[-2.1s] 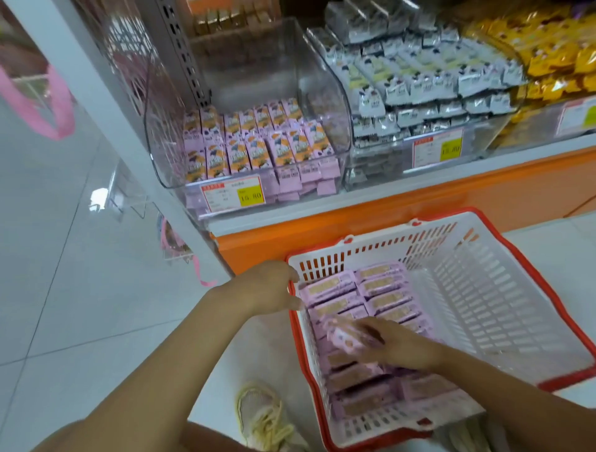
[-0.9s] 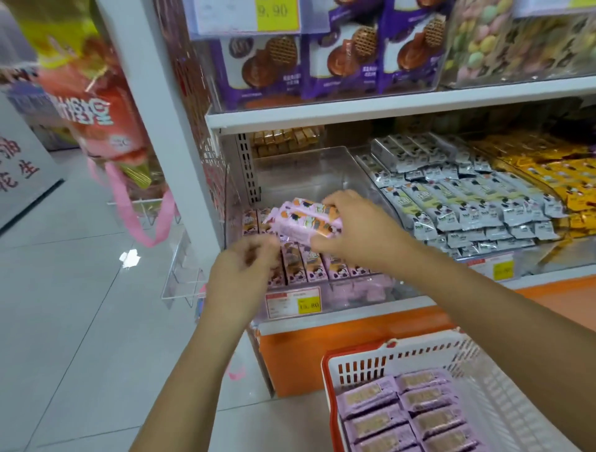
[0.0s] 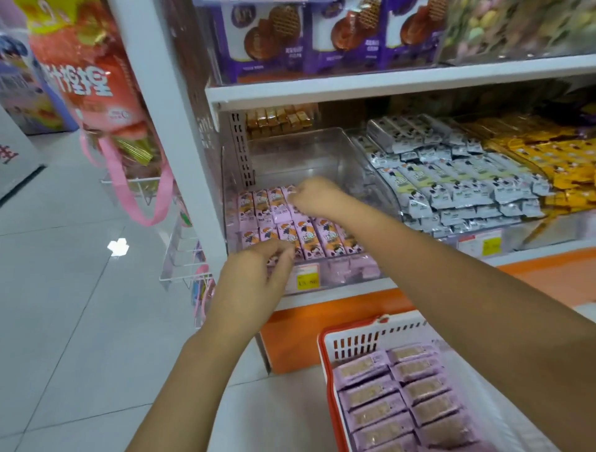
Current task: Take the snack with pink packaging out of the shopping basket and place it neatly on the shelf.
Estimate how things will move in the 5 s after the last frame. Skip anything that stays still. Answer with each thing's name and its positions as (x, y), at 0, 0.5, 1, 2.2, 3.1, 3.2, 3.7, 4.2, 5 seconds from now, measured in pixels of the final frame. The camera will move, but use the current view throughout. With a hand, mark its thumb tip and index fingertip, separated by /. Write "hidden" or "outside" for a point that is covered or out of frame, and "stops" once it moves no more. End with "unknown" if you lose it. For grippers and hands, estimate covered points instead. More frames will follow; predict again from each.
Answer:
pair of pink snack packs: hidden outside outside outside (460, 440) (461, 440) (458, 440) outside (452, 435)
left hand: (290, 245)/(297, 244) (388, 387)/(374, 398) (369, 425)/(358, 433) (368, 425)/(360, 433) (367, 423)/(358, 431) (366, 420)/(357, 428) (365, 420)/(358, 430) (364, 419)/(358, 428) (373, 419)/(368, 402)
right hand: (290, 196)/(300, 209) (421, 368)/(429, 365) outside/(438, 442) outside (474, 444)/(475, 441) outside/(470, 443) outside/(486, 446) outside/(446, 439) (436, 435)/(427, 424)

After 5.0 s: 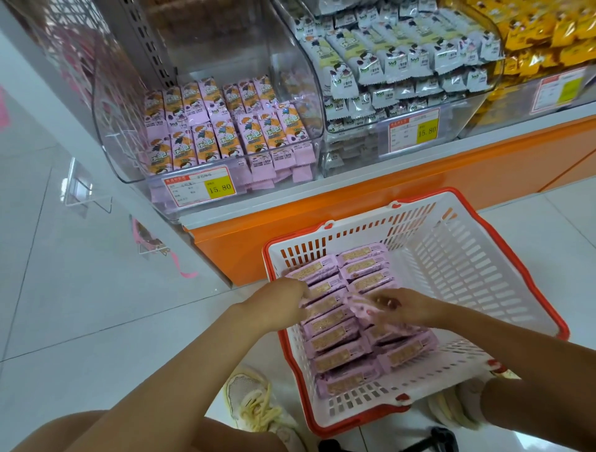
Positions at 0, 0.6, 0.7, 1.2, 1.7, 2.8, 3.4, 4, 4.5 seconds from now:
pair of pink snack packs: (374, 314) (345, 252) (330, 236) (199, 128) (244, 79) (241, 92) stops
pair of pink snack packs: (311, 271) (311, 271) (311, 271) (311, 271) (311, 271) (311, 271) (311, 271) (302, 277) (322, 279)
left hand: (310, 310)/(308, 298) (328, 219)/(328, 230) (314, 198)/(312, 216) (166, 87)/(182, 133) (191, 146)/(205, 152) (243, 185)/(238, 213) (300, 296)/(297, 283) (291, 296)/(284, 292) (296, 275)/(296, 238)
right hand: (365, 316)/(361, 309) (352, 227)/(316, 250) (324, 203)/(297, 233) (226, 162)/(191, 75) (231, 84)/(249, 59) (263, 122)/(288, 137) (362, 288)/(352, 263) (322, 271)/(304, 262) (319, 291)/(325, 289)

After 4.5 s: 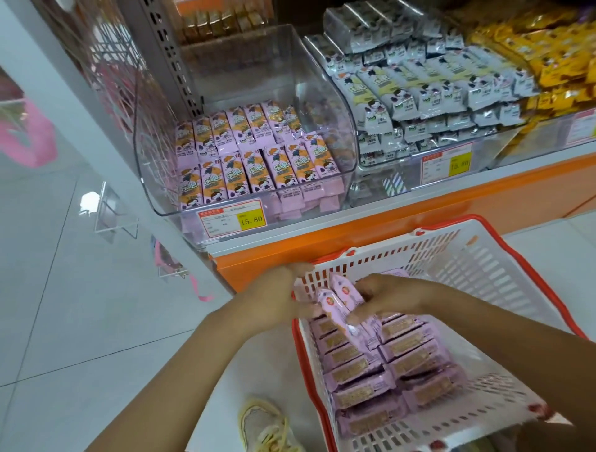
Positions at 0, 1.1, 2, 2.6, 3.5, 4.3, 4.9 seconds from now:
pair of pink snack packs: (347, 310) (349, 269) (243, 166) (233, 156) (283, 96) (293, 104) (293, 104)
left hand: (323, 308)/(321, 267) (317, 223)/(329, 232) (227, 137)/(228, 163) (225, 130)/(227, 146) (228, 169)/(233, 178) (314, 260)/(303, 274) (314, 316)/(312, 300)
right hand: (344, 323)/(350, 320) (338, 250)/(304, 268) (241, 196)/(227, 131) (251, 171)/(257, 150) (282, 113)/(282, 91) (329, 201)/(357, 219) (393, 292)/(382, 271)

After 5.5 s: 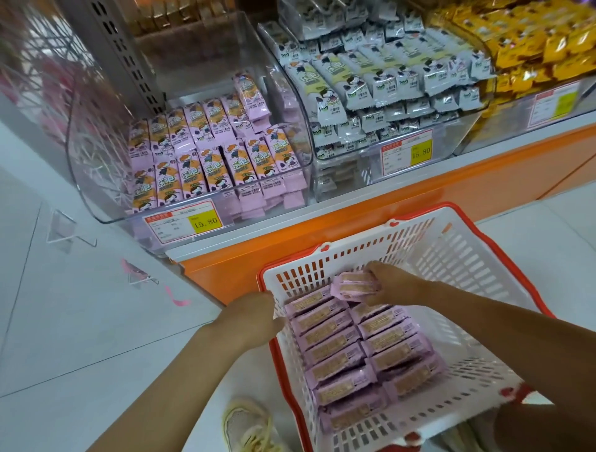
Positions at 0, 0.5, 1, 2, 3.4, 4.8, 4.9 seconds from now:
pair of pink snack packs: (357, 285) (330, 280) (203, 189) (207, 103) (223, 103) stops
pair of pink snack packs: (314, 308) (314, 308) (314, 308) (314, 308) (313, 308) (252, 209) (222, 192)
left hand: (289, 313)/(288, 291) (312, 240)/(305, 249) (168, 149)/(188, 183) (138, 175)/(164, 189) (281, 323)/(277, 325) (211, 187)/(226, 200) (187, 174)/(203, 188)
right hand: (360, 302)/(365, 280) (332, 265)/(302, 292) (227, 248)/(197, 148) (192, 110)/(204, 75) (334, 325)/(310, 293) (283, 205)/(276, 177) (229, 263)/(220, 165)

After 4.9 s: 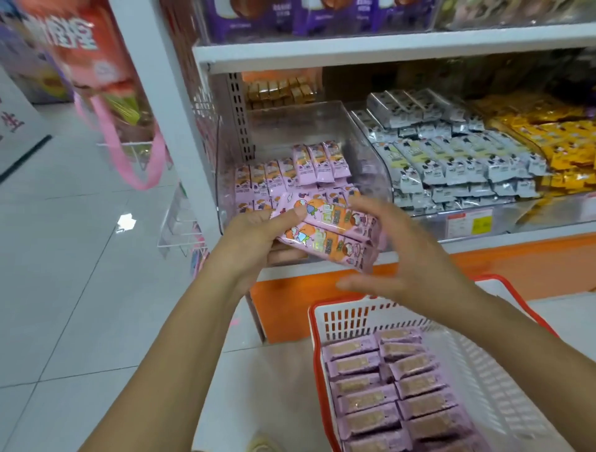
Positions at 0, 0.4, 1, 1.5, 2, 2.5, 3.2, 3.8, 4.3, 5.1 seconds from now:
pair of pink snack packs: (326, 230) (291, 169) (275, 163) (282, 169) stops
pair of pink snack packs: (361, 391) (361, 391) (361, 391) (361, 391) (361, 391) (361, 391) (373, 396) (370, 300) (291, 236) (252, 157)
left hand: (304, 213)/(307, 225) (253, 195)/(260, 197) (257, 222)/(262, 234) (258, 223)/(263, 232) (276, 210)/(272, 233) (319, 377)/(313, 373) (331, 380)/(324, 374) (365, 272)/(360, 269) (267, 206)/(275, 231) (217, 216)/(227, 239)
right hand: (338, 283)/(338, 211) (295, 186)/(295, 141) (244, 169)/(256, 145) (260, 166)/(263, 149) (273, 164)/(290, 179) (372, 388)/(362, 358) (377, 410)/(370, 369) (384, 300)/(341, 311) (299, 298)/(297, 198) (238, 159)/(265, 147)

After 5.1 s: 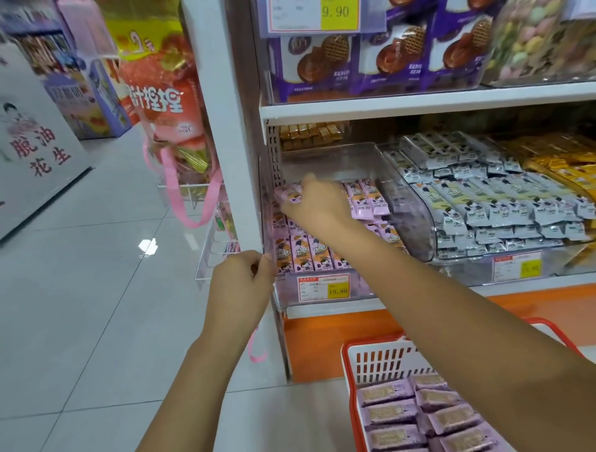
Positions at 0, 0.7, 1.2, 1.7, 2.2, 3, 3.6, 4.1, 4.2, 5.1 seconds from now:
pair of pink snack packs: (292, 196) (283, 208) stops
pair of pink snack packs: (447, 409) (447, 409) (447, 409) (447, 409) (456, 425) (448, 376) (376, 268) (378, 237) (378, 239) (396, 243)
left hand: (263, 255)/(271, 277) (263, 252)/(274, 273) (319, 280)/(310, 310) (384, 397)/(380, 403) (389, 420)/(375, 435) (439, 345)/(434, 358) (364, 246)/(369, 267) (321, 262)/(328, 263) (323, 262)/(330, 264) (387, 348)/(383, 355)
right hand: (279, 198)/(303, 186) (272, 235)/(290, 214) (320, 243)/(344, 258) (467, 436)/(447, 382) (483, 441)/(451, 392) (458, 362)/(407, 379) (383, 303)/(381, 243) (365, 236)/(379, 207) (366, 241)/(379, 211) (424, 317)/(442, 326)

